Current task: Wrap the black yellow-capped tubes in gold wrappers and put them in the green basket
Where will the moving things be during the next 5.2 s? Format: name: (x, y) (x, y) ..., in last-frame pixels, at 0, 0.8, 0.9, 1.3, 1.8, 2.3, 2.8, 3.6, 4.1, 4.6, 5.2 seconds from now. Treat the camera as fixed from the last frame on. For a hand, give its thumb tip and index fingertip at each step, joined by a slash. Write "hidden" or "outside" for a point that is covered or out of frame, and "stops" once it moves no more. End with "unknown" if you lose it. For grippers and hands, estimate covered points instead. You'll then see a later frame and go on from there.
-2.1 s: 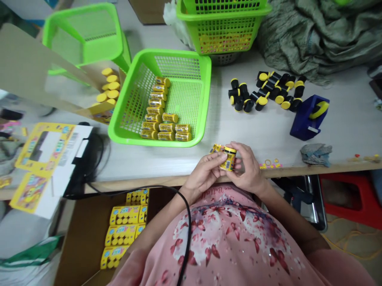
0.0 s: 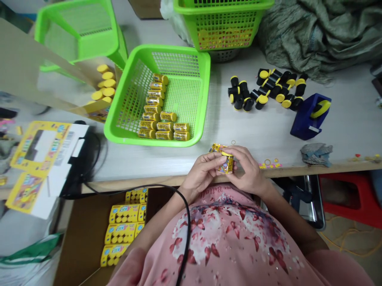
black yellow-capped tube in gold wrapper: (226, 162) (226, 160) (226, 162) (221, 153) (196, 117) (182, 119) (180, 121) (183, 118) stops
small gray rag: (316, 154) (316, 154) (316, 154) (316, 154) (316, 154) (316, 154) (316, 154) (308, 154) (294, 164) (307, 152) (307, 152)
left hand: (229, 159)/(231, 159) (228, 160)/(228, 158) (230, 162)/(228, 159) (230, 158)/(225, 150) (216, 167)/(216, 154) (216, 166)/(220, 160) (216, 164)/(219, 159) (254, 166)/(265, 160) (267, 166)/(260, 164) (207, 153)/(209, 147) (222, 150)/(220, 154)
right hand: (228, 167)/(224, 152) (225, 165)/(224, 150) (226, 165)/(224, 152) (223, 163)/(220, 144) (195, 125)/(192, 117) (182, 122)/(182, 117) (184, 140)/(176, 125) (307, 154)/(302, 153) (311, 165)/(301, 163) (228, 154)/(219, 149) (244, 121)/(247, 110)

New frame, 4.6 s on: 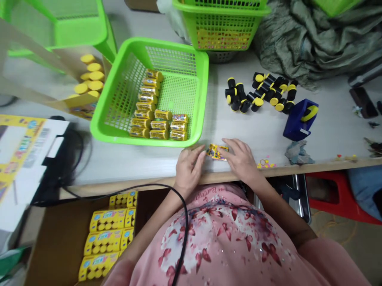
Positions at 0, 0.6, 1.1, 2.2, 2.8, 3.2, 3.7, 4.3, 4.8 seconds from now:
black yellow-capped tube: (245, 106) (245, 106) (246, 111) (229, 151) (224, 152) (223, 150) (229, 148) (227, 155) (219, 154)
gold printed wrapper: hidden (216, 154) (218, 153) (215, 154) (222, 156) (222, 152) (229, 150) (226, 157) (219, 155)
left hand: (205, 153)/(206, 147) (220, 150)/(218, 154) (218, 153)/(217, 155) (227, 158)/(220, 151) (224, 151)/(227, 152) (229, 156)/(225, 150) (229, 147)/(229, 147) (230, 154)/(227, 150) (230, 157)/(226, 145)
right hand: (225, 154)/(216, 149) (241, 122)/(244, 112) (241, 117)/(243, 107) (230, 155)/(222, 148) (232, 153)/(223, 137) (229, 148)/(226, 140) (226, 156)/(232, 133) (228, 161)/(230, 142) (231, 161)/(217, 149)

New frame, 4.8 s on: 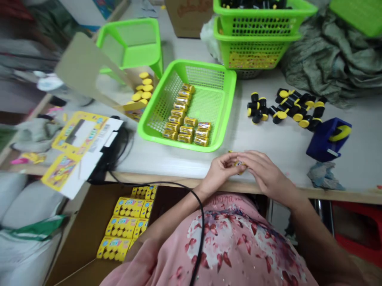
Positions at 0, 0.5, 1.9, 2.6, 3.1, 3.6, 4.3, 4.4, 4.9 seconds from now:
black yellow-capped tube: (238, 163) (193, 109) (190, 116) stops
black yellow-capped tube: (257, 117) (257, 117) (257, 117) (253, 118) (250, 159) (244, 163) (241, 164) (239, 163) (245, 160)
gold printed wrapper: (238, 164) (192, 109) (189, 116) stops
gold printed wrapper: hidden hidden (235, 162) (235, 163) (237, 164) (233, 163) (239, 166) (237, 164) (244, 162)
left hand: (247, 168)/(243, 156) (237, 180)/(241, 169) (237, 159)/(235, 163) (235, 165)/(231, 162) (237, 167)/(234, 162) (241, 167)/(237, 162) (244, 169)/(244, 164) (244, 170)/(242, 161) (247, 158)/(247, 156)
right hand: (247, 172)/(236, 158) (196, 114)/(197, 112) (252, 142)/(248, 135) (252, 120)/(256, 114) (250, 167)/(245, 156) (244, 166)/(234, 158) (248, 164)/(242, 155) (247, 161)/(243, 153) (244, 168)/(251, 147)

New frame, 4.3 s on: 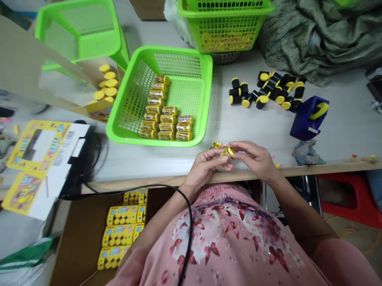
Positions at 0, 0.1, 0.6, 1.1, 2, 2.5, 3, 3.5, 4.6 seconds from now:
black yellow-capped tube: (227, 155) (225, 154) (231, 150) (230, 156) (223, 153) (183, 101) (187, 111) stops
gold printed wrapper: (225, 157) (224, 155) (230, 152) (229, 159) (222, 153) (182, 102) (186, 111) stops
left hand: (230, 159)/(231, 154) (231, 160)/(228, 151) (232, 148)/(232, 145) (235, 154)/(234, 155) (229, 156)/(221, 138) (224, 165)/(225, 155) (223, 164)/(224, 156) (214, 153)/(212, 149) (220, 155)/(215, 153)
right hand: (234, 154)/(227, 145) (232, 150)/(229, 144) (231, 158)/(234, 136) (231, 162)/(233, 143) (230, 159)/(218, 146) (186, 106)/(186, 103) (211, 99)/(211, 100) (312, 156)/(311, 157) (248, 108)/(243, 101)

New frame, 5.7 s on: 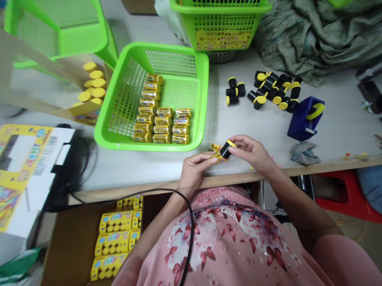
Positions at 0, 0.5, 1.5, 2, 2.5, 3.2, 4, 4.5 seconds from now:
black yellow-capped tube: (227, 149) (221, 151) (220, 162) (226, 152) (226, 161) (227, 160) (225, 155) (220, 158)
gold printed wrapper: (218, 156) (210, 158) (218, 164) (225, 154) (226, 164) (226, 162) (224, 156) (219, 158)
left hand: (218, 160)/(216, 158) (220, 159)/(216, 154) (222, 162)/(222, 156) (229, 156)/(224, 146) (231, 159)/(232, 158) (227, 156)/(231, 160) (234, 157)/(226, 152) (225, 164)/(221, 150)
right hand: (229, 150)/(228, 143) (221, 155)/(226, 146) (226, 158)/(221, 149) (224, 162)/(229, 141) (227, 167)/(232, 145) (226, 167)/(227, 150) (227, 165)/(223, 152) (231, 159)/(213, 155)

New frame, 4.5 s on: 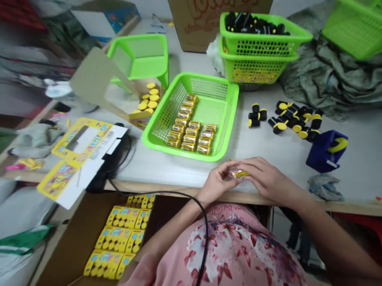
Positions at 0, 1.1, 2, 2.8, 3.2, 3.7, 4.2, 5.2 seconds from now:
black yellow-capped tube: (240, 173) (245, 176) (198, 119) stops
gold printed wrapper: (239, 173) (243, 175) (197, 119) stops
small gray rag: (325, 188) (325, 188) hidden (324, 184) (322, 192) (346, 179) stops
blue tape dispenser: (326, 151) (326, 151) (326, 151) (326, 151) (326, 151) (326, 151) (326, 151) (340, 145)
pile of black yellow-capped tubes: (297, 121) (297, 121) (297, 121) (297, 121) (297, 121) (294, 114) (277, 119) (282, 127)
left hand: (243, 180)/(241, 166) (243, 184)/(242, 170) (241, 185)/(244, 181) (287, 195)/(297, 190) (295, 186)/(285, 191) (275, 193)/(274, 190) (268, 191)/(266, 194) (270, 190)/(268, 193)
right hand: (251, 177)/(235, 169) (245, 176)/(246, 172) (197, 120)/(197, 119) (323, 187)/(317, 184) (320, 190)/(305, 189) (305, 119)/(315, 111) (289, 109)/(289, 112) (327, 159)/(367, 151)

